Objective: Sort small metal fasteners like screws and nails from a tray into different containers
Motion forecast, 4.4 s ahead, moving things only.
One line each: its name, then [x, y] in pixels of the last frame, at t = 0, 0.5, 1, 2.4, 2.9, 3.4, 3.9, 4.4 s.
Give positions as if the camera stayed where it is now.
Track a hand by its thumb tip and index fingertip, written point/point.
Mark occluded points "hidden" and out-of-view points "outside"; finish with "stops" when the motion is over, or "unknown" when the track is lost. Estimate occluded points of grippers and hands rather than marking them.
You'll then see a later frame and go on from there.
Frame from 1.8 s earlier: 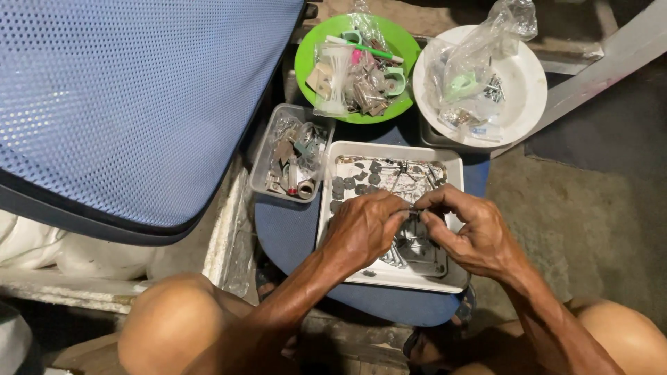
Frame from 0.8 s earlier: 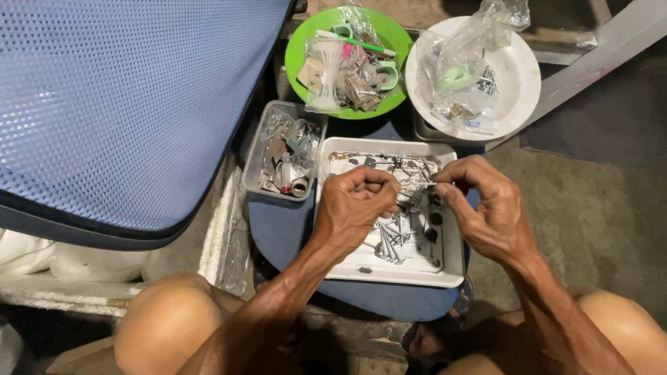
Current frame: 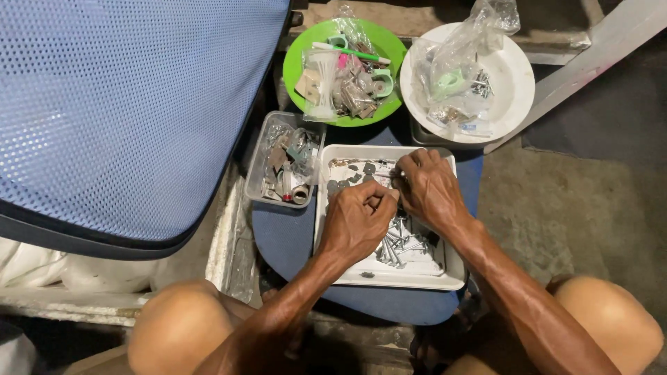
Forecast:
silver nail: hidden [409, 195] [418, 208] [439, 191] hidden hidden hidden hidden
silver nail: hidden hidden hidden hidden hidden [414, 213] [416, 216] [425, 201]
left hand: [391, 197]/[396, 202] [387, 200]/[397, 182] [402, 212]/[413, 214] [380, 198]/[380, 184] [375, 185]/[376, 188] [400, 211]/[409, 204] [403, 217]/[405, 222] [424, 207]/[415, 188]
right hand: [400, 190]/[401, 172] [422, 206]/[421, 195] [432, 208]/[428, 199] [452, 189]/[449, 185] [437, 198]/[435, 186] [427, 214]/[418, 214] [425, 219]/[421, 209] [424, 204]/[429, 186]

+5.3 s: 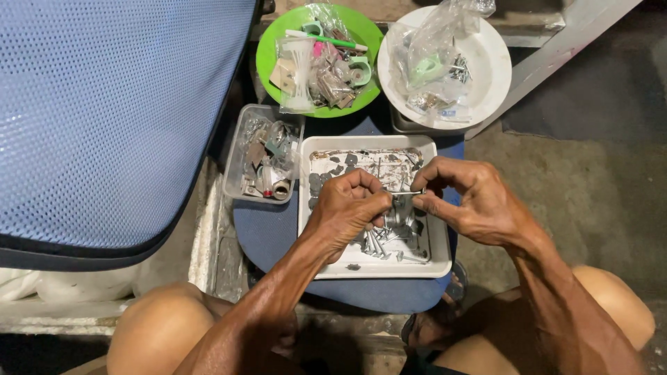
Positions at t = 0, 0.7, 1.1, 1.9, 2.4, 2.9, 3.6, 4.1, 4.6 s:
silver nail: hidden hidden hidden [417, 208] [405, 202] [393, 198] [394, 196] [396, 191] [389, 200]
left hand: [395, 201]/[382, 195] [359, 188]/[367, 188] [397, 216]/[392, 208] [324, 194]/[325, 187] [362, 191]/[371, 188] [365, 188]/[373, 180] [392, 200]/[393, 192] [380, 188]/[377, 182] [373, 187]/[373, 180]
right hand: [416, 199]/[415, 191] [431, 220]/[429, 192] [402, 225]/[400, 217] [416, 214]/[416, 207] [414, 209]/[411, 200] [407, 207]/[402, 198] [404, 201]/[400, 201] [418, 195]/[403, 190] [404, 204]/[396, 197]

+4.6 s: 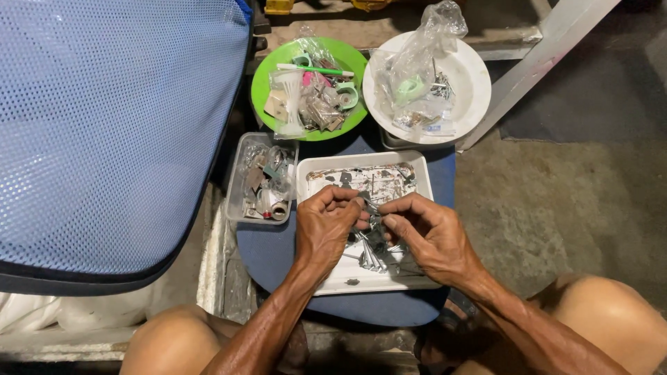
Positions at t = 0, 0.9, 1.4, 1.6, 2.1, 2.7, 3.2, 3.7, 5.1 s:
silver nail: hidden hidden hidden hidden hidden hidden [395, 245] [380, 229] [389, 212]
left hand: [361, 202]/[361, 195] [349, 200]/[356, 199] [325, 233]/[330, 222] [335, 222]/[336, 214] [371, 227]/[375, 224] [326, 231]/[327, 220] [329, 213]/[330, 207] [355, 199]/[345, 199] [382, 214]/[390, 206]
right hand: [390, 217]/[381, 210] [413, 207]/[404, 184] [420, 193]/[416, 180] [407, 196]/[412, 190] [397, 208]/[388, 206] [415, 274]/[407, 265] [397, 254]/[402, 246] [396, 232]/[386, 228] [393, 214]/[389, 187]

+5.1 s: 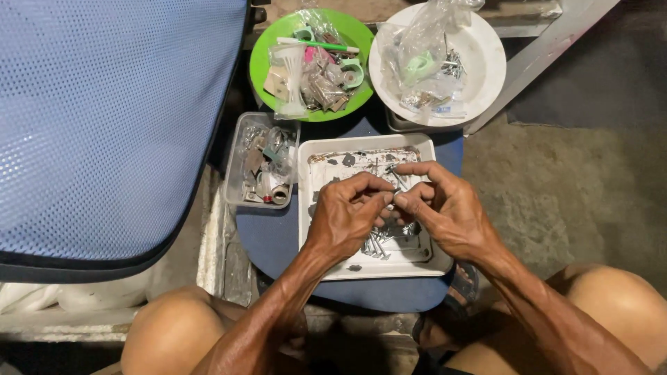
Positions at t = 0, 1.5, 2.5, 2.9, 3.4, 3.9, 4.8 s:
silver nail: hidden hidden hidden hidden hidden [409, 204] [391, 203]
left hand: [387, 199]/[395, 191] [355, 201]/[352, 194] [380, 205]/[391, 198] [355, 188]/[364, 192] [335, 217]/[336, 199] [355, 199]/[354, 198] [378, 213]/[389, 204]
right hand: [398, 200]/[395, 172] [402, 205]/[398, 196] [392, 204]/[391, 194] [421, 194]/[418, 188] [426, 230]/[419, 219] [415, 214]/[410, 199] [401, 213]/[398, 195]

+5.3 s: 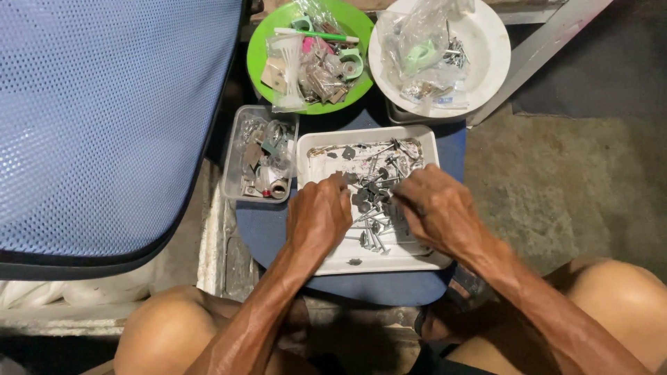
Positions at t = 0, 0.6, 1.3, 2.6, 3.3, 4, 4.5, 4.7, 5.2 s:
left hand: [349, 200]/[348, 205] [344, 219]/[345, 218] [330, 205]/[333, 194] [357, 191]/[361, 184] [339, 227]/[342, 220] [343, 197]/[343, 200] [368, 201]/[369, 196] [369, 206]/[373, 199] [364, 188]/[368, 182]
right hand: [404, 198]/[399, 197] [406, 203]/[412, 197] [392, 230]/[391, 219] [393, 204]/[377, 196] [403, 215]/[397, 208] [405, 214]/[411, 208] [390, 211]/[396, 212] [391, 216]/[397, 218] [395, 210]/[400, 214]

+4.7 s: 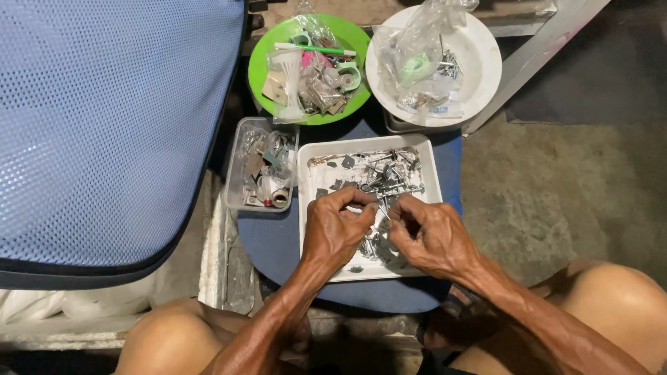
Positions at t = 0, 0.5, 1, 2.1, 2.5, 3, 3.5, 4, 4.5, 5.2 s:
silver nail: hidden hidden hidden hidden [381, 231] [405, 193] [378, 200] [390, 195] hidden hidden
left hand: [369, 213]/[373, 206] [365, 195]/[369, 189] [383, 211]/[388, 206] [312, 219]/[317, 219] [323, 217]/[321, 216] [341, 205]/[341, 207] [357, 192]/[360, 184] [378, 200]/[385, 194] [342, 246]/[342, 229] [334, 219]/[361, 192]
right hand: [391, 223]/[397, 225] [395, 217]/[400, 221] [398, 212]/[398, 214] [433, 256]/[413, 242] [409, 244]/[401, 251] [422, 215]/[422, 203] [398, 212]/[390, 203] [392, 201]/[390, 189] [401, 190]/[395, 181] [399, 192]/[391, 169]

